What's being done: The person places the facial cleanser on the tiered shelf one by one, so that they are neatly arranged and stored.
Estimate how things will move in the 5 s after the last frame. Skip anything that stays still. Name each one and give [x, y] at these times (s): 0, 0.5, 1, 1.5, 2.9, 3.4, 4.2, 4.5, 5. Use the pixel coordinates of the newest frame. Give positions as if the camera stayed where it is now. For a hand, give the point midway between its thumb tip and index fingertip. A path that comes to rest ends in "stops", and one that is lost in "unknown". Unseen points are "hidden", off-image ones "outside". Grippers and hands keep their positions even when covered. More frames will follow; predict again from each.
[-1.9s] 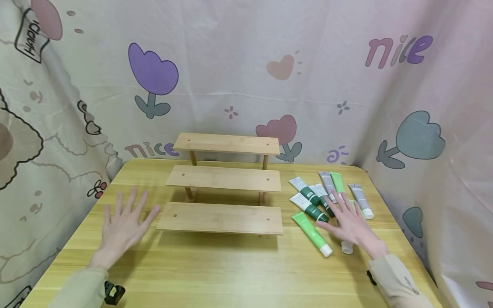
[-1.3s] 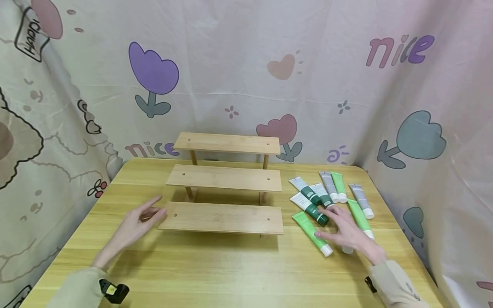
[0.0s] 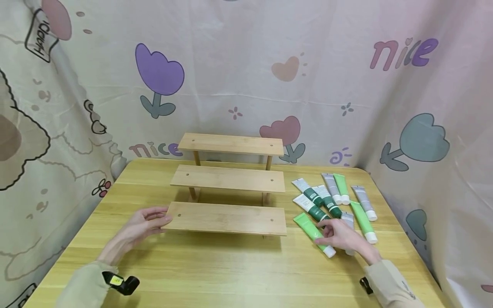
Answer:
light green cleanser tube: [314, 234] [313, 226] [311, 202] [308, 181] [269, 132] [244, 123] [220, 119] [214, 121] [209, 121]
right hand: [311, 238] [312, 229] [310, 210] [303, 190] [262, 139] [237, 130] [212, 126] [206, 127] [202, 127]

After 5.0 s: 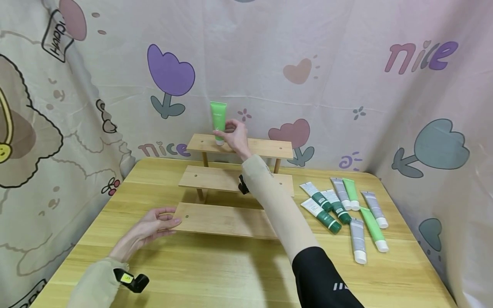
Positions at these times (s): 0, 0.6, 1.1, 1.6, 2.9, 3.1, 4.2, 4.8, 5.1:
right hand: [211, 128] [211, 129] [225, 135] [259, 156] [324, 211] [324, 214] [323, 219] stops

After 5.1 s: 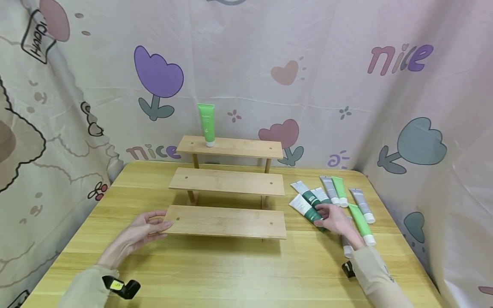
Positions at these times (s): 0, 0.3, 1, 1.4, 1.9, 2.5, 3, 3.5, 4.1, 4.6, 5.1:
white and dark green cleanser tube: [308, 210] [307, 207] [308, 194] [306, 185] [299, 170] [287, 155] [273, 144] [259, 134] [251, 128] [242, 126] [238, 126]
right hand: [312, 218] [312, 214] [312, 204] [305, 194] [295, 180] [281, 166] [266, 153] [253, 142] [243, 136] [236, 132] [232, 131]

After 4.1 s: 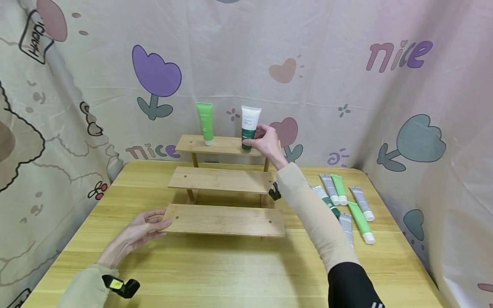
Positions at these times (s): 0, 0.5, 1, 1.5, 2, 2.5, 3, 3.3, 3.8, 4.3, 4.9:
white and dark green cleanser tube: [249, 127] [240, 125] [236, 125] stops
right hand: [242, 135] [234, 131] [230, 130] [230, 133] [237, 135] [266, 150] [300, 187] [305, 198] [304, 200] [305, 201] [308, 206]

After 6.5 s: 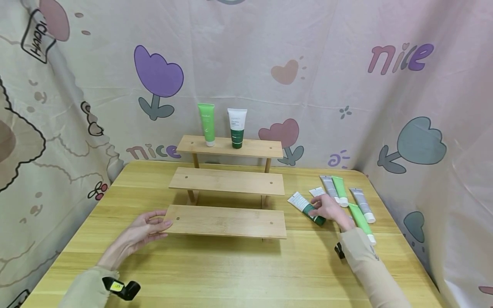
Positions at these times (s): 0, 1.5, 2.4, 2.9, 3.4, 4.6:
white and dark green cleanser tube: [306, 207] [302, 190] [297, 164] [292, 149] [285, 138] [268, 128]
right hand: [307, 210] [301, 196] [296, 170] [290, 156] [282, 142] [264, 133]

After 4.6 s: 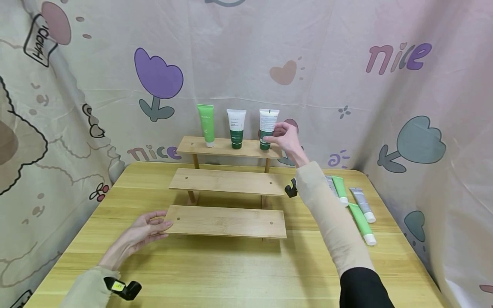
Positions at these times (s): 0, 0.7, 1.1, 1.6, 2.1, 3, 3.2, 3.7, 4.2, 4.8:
right hand: [263, 133] [261, 133] [261, 133] [271, 138] [292, 156] [317, 193] [319, 197] [322, 203] [322, 205] [319, 208]

